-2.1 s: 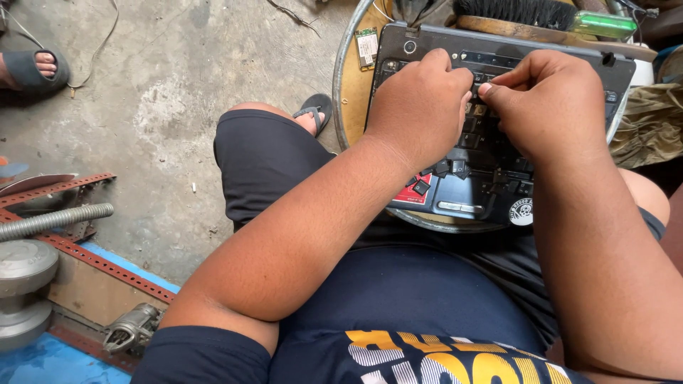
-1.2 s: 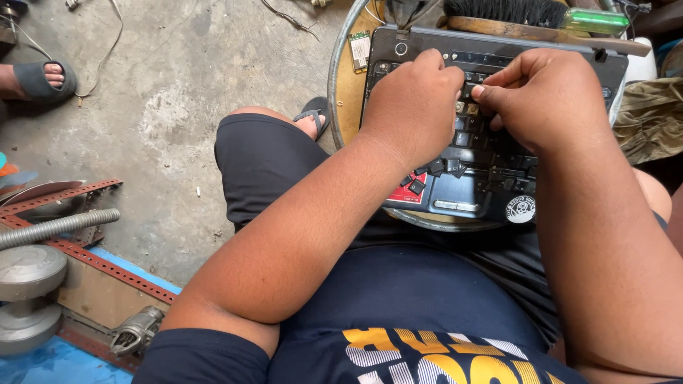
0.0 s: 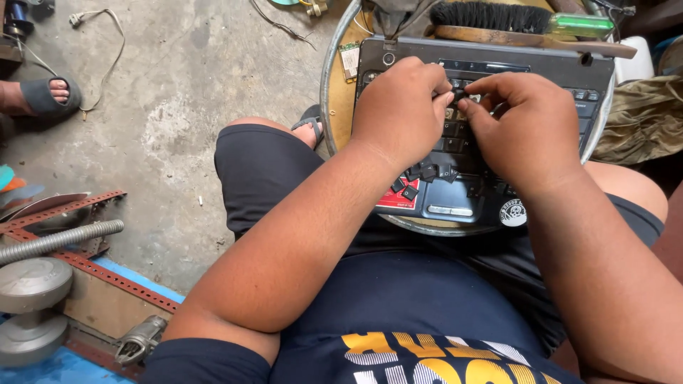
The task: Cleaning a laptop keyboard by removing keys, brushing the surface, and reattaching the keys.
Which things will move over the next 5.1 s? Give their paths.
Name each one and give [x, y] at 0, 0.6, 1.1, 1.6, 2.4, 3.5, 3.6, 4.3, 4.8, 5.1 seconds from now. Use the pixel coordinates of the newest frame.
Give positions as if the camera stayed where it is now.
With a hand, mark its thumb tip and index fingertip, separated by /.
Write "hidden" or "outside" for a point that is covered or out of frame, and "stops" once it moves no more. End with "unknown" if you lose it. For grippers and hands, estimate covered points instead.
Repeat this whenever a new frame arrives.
black keycap: [458, 95] [453, 97] [451, 97] [449, 97] [451, 100] [447, 100] stops
left hand: [440, 97]/[438, 98] [443, 94]/[436, 100] [435, 97]/[434, 96] [435, 97]/[432, 99] [439, 97]/[433, 101] [429, 105]/[433, 98] [426, 107]/[434, 97] [421, 113]/[432, 87] [422, 107]/[432, 95] [423, 108]/[433, 96]

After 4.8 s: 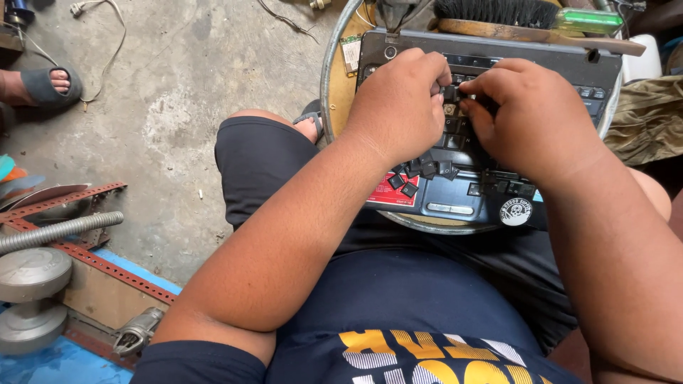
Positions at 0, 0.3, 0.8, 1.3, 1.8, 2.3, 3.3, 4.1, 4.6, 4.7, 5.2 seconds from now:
black keycap: hidden hidden hidden [478, 104] [477, 88] [471, 91] [534, 113] hidden hidden hidden hidden
black keycap: hidden hidden hidden hidden hidden hidden hidden [494, 165] [479, 94] [478, 88] [467, 85]
left hand: [428, 100]/[438, 87] [429, 101]/[439, 88] [429, 101]/[439, 89] [467, 118]/[475, 96] [444, 103]/[455, 85] [447, 102]/[454, 86] [460, 127]/[466, 113] [460, 123]/[467, 107] [448, 122]/[466, 87] [448, 123]/[464, 78] [441, 123]/[459, 73]
right hand: [473, 106]/[473, 92] [479, 109]/[476, 84] [480, 96]/[479, 88] [497, 103]/[491, 108] [492, 92]/[490, 80] [489, 97]/[486, 82] [551, 116]/[552, 109] [494, 171]/[508, 167] [498, 104]/[497, 91] [496, 94]/[493, 83] [482, 89]/[483, 82]

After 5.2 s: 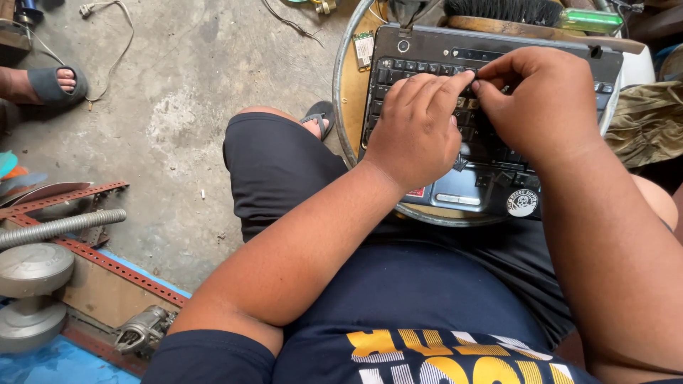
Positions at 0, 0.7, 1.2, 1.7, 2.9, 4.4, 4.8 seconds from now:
left hand: [447, 120]/[465, 71] [457, 124]/[476, 75] [455, 127]/[471, 77] [455, 129]/[472, 77] [452, 136]/[466, 77] stops
right hand: [487, 87]/[487, 81] [493, 86]/[491, 83] [481, 83]/[491, 79] [486, 84]/[493, 79] [486, 85]/[494, 80] [488, 98]/[483, 94] [481, 97]/[480, 87]

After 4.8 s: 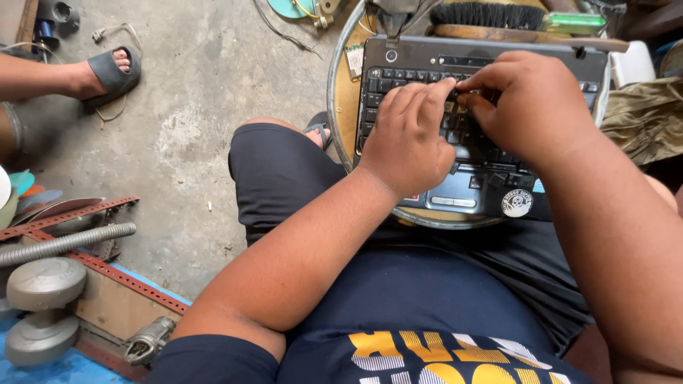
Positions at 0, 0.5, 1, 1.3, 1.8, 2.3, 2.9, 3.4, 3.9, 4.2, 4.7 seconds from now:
left hand: [439, 137]/[447, 80] [439, 137]/[449, 80] [438, 137]/[450, 81] [437, 137]/[450, 82] [447, 115]/[456, 80] [443, 95]/[457, 72] [442, 100]/[456, 76] [443, 98]/[455, 77] [442, 99]/[453, 80] [441, 98]/[453, 85] [447, 95]/[456, 88]

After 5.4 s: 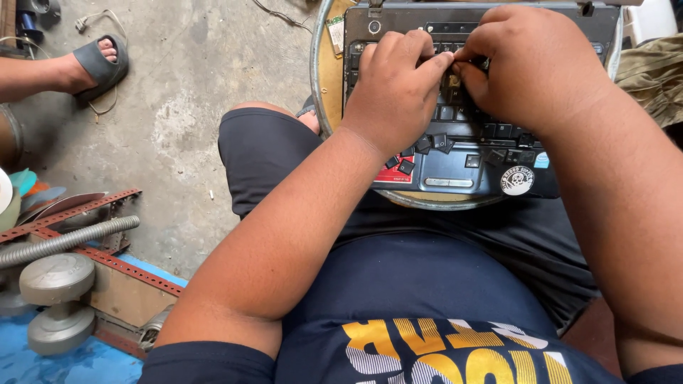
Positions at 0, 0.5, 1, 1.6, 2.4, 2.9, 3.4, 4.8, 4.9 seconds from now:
black keycap: hidden hidden hidden hidden hidden hidden [540, 95] [450, 63] [450, 63]
left hand: [434, 72]/[446, 57] [437, 71]/[447, 57] [437, 70]/[446, 51] [439, 68]/[454, 50] [442, 67]/[447, 55] [438, 71]/[447, 41] [436, 74]/[452, 56] [436, 74]/[445, 48] [437, 72]/[444, 47]
right hand: [471, 68]/[474, 61] [547, 43]/[541, 25] [548, 118]/[553, 87] [540, 111]/[542, 94] [525, 129]/[539, 106] [525, 123]/[533, 102] [560, 100]/[543, 81] [468, 69]/[465, 54] [469, 70]/[468, 54]

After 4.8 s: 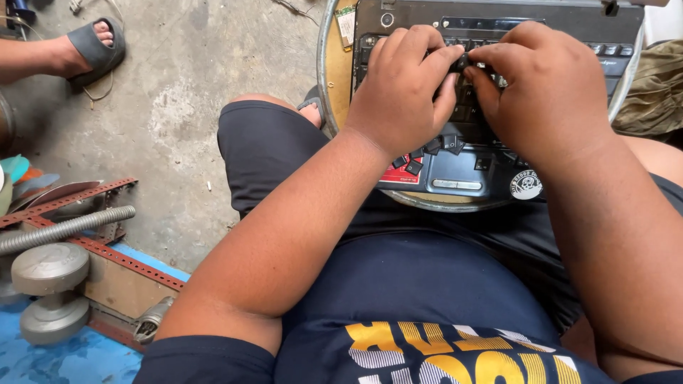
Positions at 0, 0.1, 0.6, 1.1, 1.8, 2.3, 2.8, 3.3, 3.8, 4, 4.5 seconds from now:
left hand: [447, 75]/[458, 48] [448, 72]/[457, 47] [451, 64]/[456, 55] [450, 60]/[453, 54] [449, 58]/[453, 58] [454, 55]/[451, 50] [466, 94]/[473, 47] [451, 129]/[464, 54] [439, 145]/[444, 82] [449, 144]/[445, 83] [458, 155]/[441, 89]
right hand: [480, 70]/[478, 54] [481, 71]/[481, 55] [479, 70]/[485, 57] [479, 72]/[485, 60] [496, 74]/[499, 51] [499, 76]/[504, 56] [571, 110]/[589, 85] [551, 149]/[572, 123] [533, 170]/[544, 144] [526, 169]/[542, 145] [541, 177]/[562, 144]

